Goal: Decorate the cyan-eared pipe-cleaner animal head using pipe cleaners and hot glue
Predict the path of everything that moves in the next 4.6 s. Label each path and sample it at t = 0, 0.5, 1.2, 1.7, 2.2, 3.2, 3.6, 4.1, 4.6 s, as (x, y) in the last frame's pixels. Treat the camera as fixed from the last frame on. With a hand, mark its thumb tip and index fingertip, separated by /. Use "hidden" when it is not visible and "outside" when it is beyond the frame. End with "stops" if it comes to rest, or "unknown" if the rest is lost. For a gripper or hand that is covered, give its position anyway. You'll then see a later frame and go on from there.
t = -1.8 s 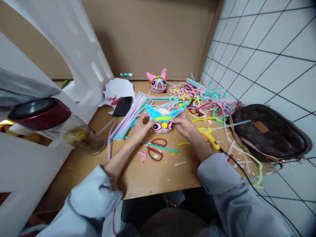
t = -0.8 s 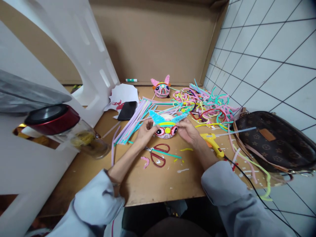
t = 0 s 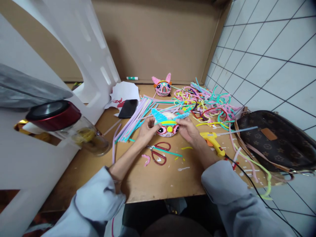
cyan-eared pipe-cleaner animal head: (168, 125) (169, 126) (167, 124) (167, 124) (168, 124) (167, 126) (167, 131) (165, 132) (165, 133)
left hand: (162, 124)/(156, 123) (162, 125)/(156, 123) (164, 125)/(158, 122) (164, 127)/(159, 121) (164, 128)/(160, 121) (167, 134)/(160, 117) (170, 142)/(169, 120) (170, 146)/(174, 125) (170, 145)/(173, 124)
right hand: (175, 121)/(179, 111) (174, 120)/(177, 110) (168, 123)/(177, 102) (171, 124)/(178, 102) (173, 121)/(185, 102) (172, 123)/(181, 106) (172, 129)/(175, 107) (167, 132)/(171, 108) (166, 131)/(170, 109)

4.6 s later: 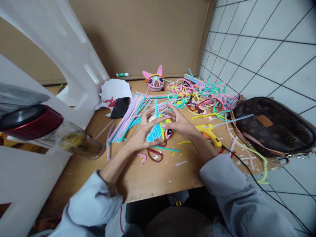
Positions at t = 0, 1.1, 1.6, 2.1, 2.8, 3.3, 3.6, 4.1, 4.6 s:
cyan-eared pipe-cleaner animal head: (159, 129) (156, 124) (155, 123) (155, 122) (155, 123) (155, 123) (155, 122) (155, 123) (159, 127)
yellow hot glue gun: (208, 132) (203, 130) (178, 110) (175, 111) (172, 111) (172, 111) (171, 112) (199, 124) (205, 132)
left hand: (165, 141)/(167, 119) (160, 134)/(157, 114) unknown
right hand: (159, 127)/(163, 104) (203, 135)/(208, 134) (179, 118)/(183, 113) (178, 117)/(181, 116) (177, 118)/(179, 115) (178, 119)/(179, 116) (179, 120)/(179, 117) (198, 131)/(204, 130) (178, 104)/(180, 113)

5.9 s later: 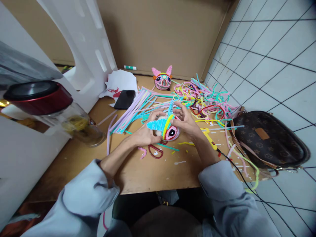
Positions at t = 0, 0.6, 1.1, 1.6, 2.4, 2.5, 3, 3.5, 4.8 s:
left hand: (162, 138)/(170, 114) (160, 126)/(163, 121) (162, 126)/(166, 115) (160, 127)/(165, 115) (159, 124)/(163, 114) (159, 124)/(163, 115) (160, 126)/(163, 117) (161, 126)/(162, 118) (162, 126)/(155, 126)
right hand: (169, 122)/(173, 103) (167, 120)/(179, 106) (168, 122)/(178, 106) (166, 122)/(178, 106) (178, 119)/(181, 114) (177, 120)/(181, 115) (176, 122)/(180, 115) (177, 123)/(181, 116) (176, 124)/(179, 120)

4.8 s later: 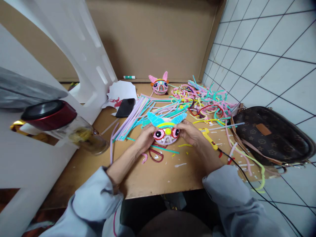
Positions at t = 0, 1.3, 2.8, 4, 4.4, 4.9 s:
cyan-eared pipe-cleaner animal head: (166, 131) (163, 125) stops
left hand: (159, 130)/(153, 130) (158, 127)/(157, 118) (156, 127)/(156, 112) stops
right hand: (173, 127)/(177, 123) (169, 124)/(173, 119) (169, 123)/(174, 116) (170, 123)/(174, 116) (170, 124)/(174, 117) (169, 124)/(175, 119)

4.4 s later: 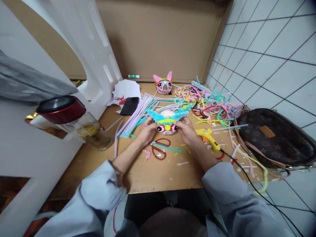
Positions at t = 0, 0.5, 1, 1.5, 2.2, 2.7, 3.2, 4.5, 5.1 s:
left hand: (161, 125)/(160, 110) (161, 125)/(161, 110) (161, 125)/(161, 110) (161, 126)/(160, 110) (163, 125)/(162, 111) (163, 124)/(162, 112) (164, 124)/(162, 111) (161, 124)/(161, 119) (161, 125)/(163, 114)

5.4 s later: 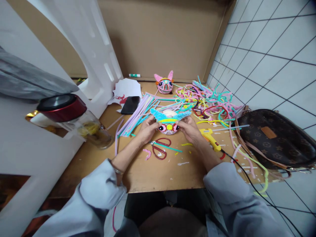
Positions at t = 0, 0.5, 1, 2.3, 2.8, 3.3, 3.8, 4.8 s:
left hand: (163, 125)/(163, 115) (161, 125)/(161, 119) (163, 125)/(163, 117) (163, 125)/(157, 111) (161, 126)/(156, 112) (144, 116)/(145, 116) (153, 117)/(155, 118) (171, 135)/(169, 136)
right hand: (174, 122)/(180, 116) (174, 123)/(180, 116) (174, 122)/(179, 116) (175, 112)/(179, 116) (179, 111)/(181, 115) (191, 113)/(189, 119) (195, 122)/(193, 125) (202, 156)/(201, 161)

